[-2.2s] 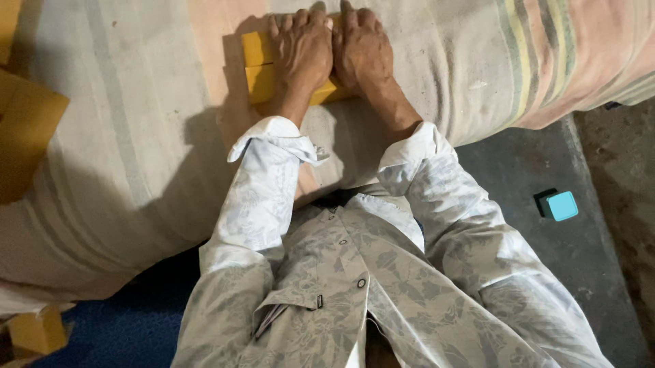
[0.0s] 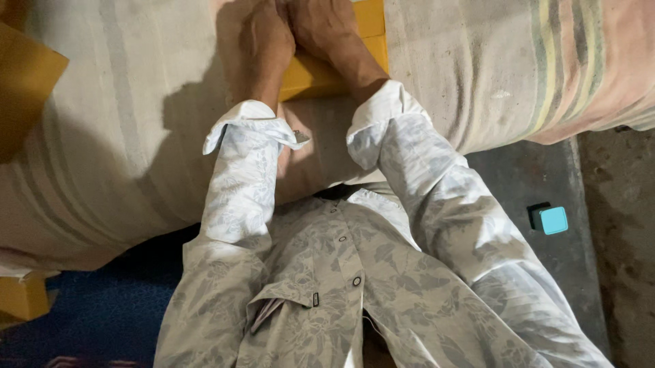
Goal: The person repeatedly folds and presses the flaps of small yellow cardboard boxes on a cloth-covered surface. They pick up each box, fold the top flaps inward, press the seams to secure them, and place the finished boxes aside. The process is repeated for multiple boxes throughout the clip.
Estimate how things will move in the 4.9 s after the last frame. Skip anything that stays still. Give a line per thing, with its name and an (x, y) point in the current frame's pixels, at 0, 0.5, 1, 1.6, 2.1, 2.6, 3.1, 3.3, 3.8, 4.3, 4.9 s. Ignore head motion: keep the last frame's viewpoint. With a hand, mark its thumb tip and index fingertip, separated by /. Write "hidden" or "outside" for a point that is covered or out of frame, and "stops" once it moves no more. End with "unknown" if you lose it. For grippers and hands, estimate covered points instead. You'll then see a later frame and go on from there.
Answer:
left hand: outside outside/(274, 7) outside/(279, 1) (330, 85)/(316, 23) (317, 96)/(301, 24) (306, 78)/(291, 34) (311, 9)/outside outside outside (310, 4)/outside (321, 94)/(316, 26)

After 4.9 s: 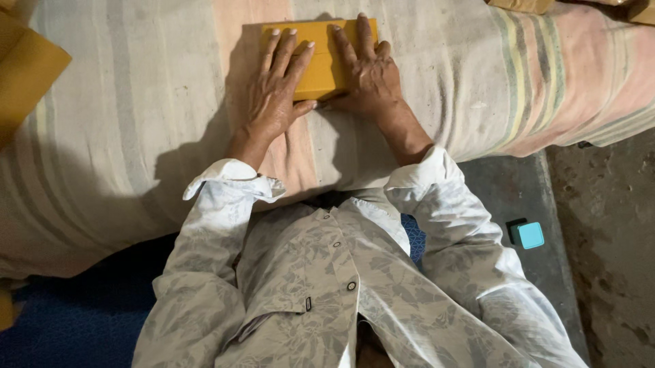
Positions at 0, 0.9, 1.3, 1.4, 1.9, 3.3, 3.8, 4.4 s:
left hand: (313, 108)/(311, 44) (310, 84)/(287, 46) (326, 36)/(314, 15) (323, 27)/(310, 21) (294, 25)/(285, 23) (325, 69)/(318, 31) (313, 109)/(296, 46) (314, 37)/(296, 27)
right hand: (330, 110)/(337, 24) (325, 80)/(345, 31) (332, 75)/(349, 31) (333, 75)/(348, 32) (313, 40)/(322, 22) (320, 106)/(331, 23) (327, 107)/(341, 26) (326, 46)/(352, 22)

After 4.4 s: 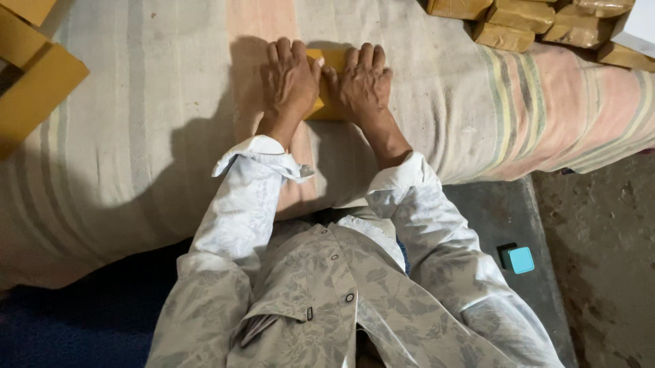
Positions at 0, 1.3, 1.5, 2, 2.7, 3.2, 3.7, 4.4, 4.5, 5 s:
left hand: (317, 64)/(300, 55) (309, 63)/(295, 58) (310, 58)/(294, 55) (304, 62)/(294, 57) (316, 64)/(293, 58) (306, 62)/(293, 55) (305, 59)/(294, 58) (310, 66)/(294, 51) (303, 66)/(294, 52) (310, 56)/(292, 57)
right hand: (327, 73)/(351, 53) (331, 64)/(353, 55) (336, 61)/(352, 55) (335, 61)/(351, 56) (340, 64)/(352, 58) (343, 60)/(353, 51) (332, 63)/(350, 50) (335, 67)/(348, 43) (336, 68)/(351, 43) (330, 61)/(352, 55)

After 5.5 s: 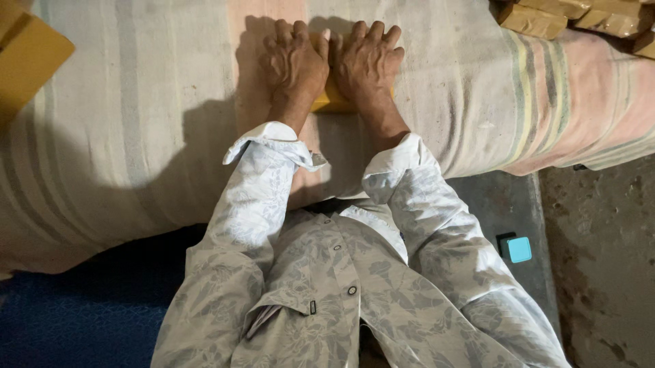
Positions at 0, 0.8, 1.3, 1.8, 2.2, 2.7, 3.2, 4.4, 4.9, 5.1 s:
left hand: (322, 36)/(299, 33) (315, 33)/(300, 33) (317, 38)/(300, 33) (316, 44)/(271, 27) (293, 68)/(270, 51) (274, 66)/(260, 44) (282, 65)/(263, 44) outside outside outside
right hand: (343, 38)/(364, 33) (347, 39)/(363, 31) (346, 42)/(360, 29) (361, 44)/(362, 24) (387, 62)/(389, 48) (278, 103)/(294, 53) (298, 92)/(313, 50) (362, 111)/(374, 86) (351, 124)/(369, 95) (347, 128)/(365, 99)

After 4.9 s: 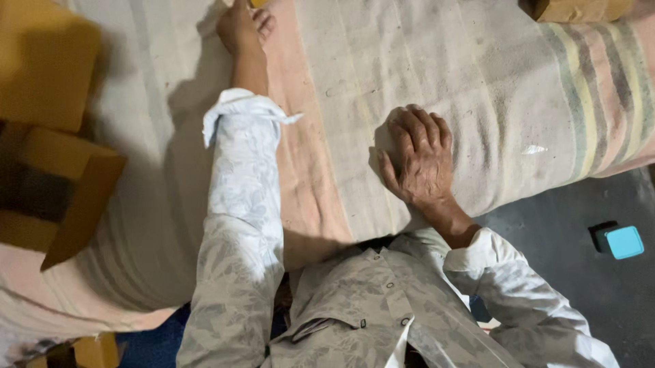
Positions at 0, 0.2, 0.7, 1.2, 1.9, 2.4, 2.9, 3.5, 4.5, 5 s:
small yellow cardboard box: (254, 3) (250, 3) outside (317, 101) (337, 120) (339, 157) (344, 126) (351, 127) (347, 93) (346, 99)
left hand: outside outside outside (241, 163)/(244, 156) (276, 125)/(277, 109) (266, 134)/(257, 101) (335, 175)/(291, 146) (336, 129)/(261, 92) (302, 80)/(288, 51) (283, 93)/(274, 61)
right hand: (380, 154)/(394, 121) (376, 159)/(390, 127) (373, 158)/(388, 125) (405, 121)/(440, 84) (411, 129)/(394, 94) (362, 230)/(433, 172) (413, 73)/(407, 94) (407, 52)/(396, 54) unknown

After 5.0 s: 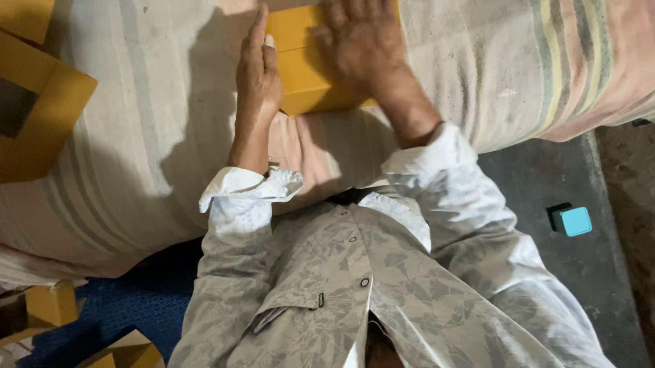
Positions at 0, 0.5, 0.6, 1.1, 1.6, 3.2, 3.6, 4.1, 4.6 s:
left hand: (268, 42)/(261, 6) (347, 16)/outside (335, 13)/outside (309, 3)/outside (311, 0)/(304, 7) outside/(289, 2) (328, 65)/(300, 11) (312, 76)/(311, 17) (323, 84)/(317, 27)
right hand: (318, 32)/outside (352, 13)/outside (353, 19)/outside (363, 30)/(369, 22) (370, 27)/(376, 13) (338, 29)/outside (335, 96)/outside (353, 81)/(366, 1) (344, 85)/(356, 11)

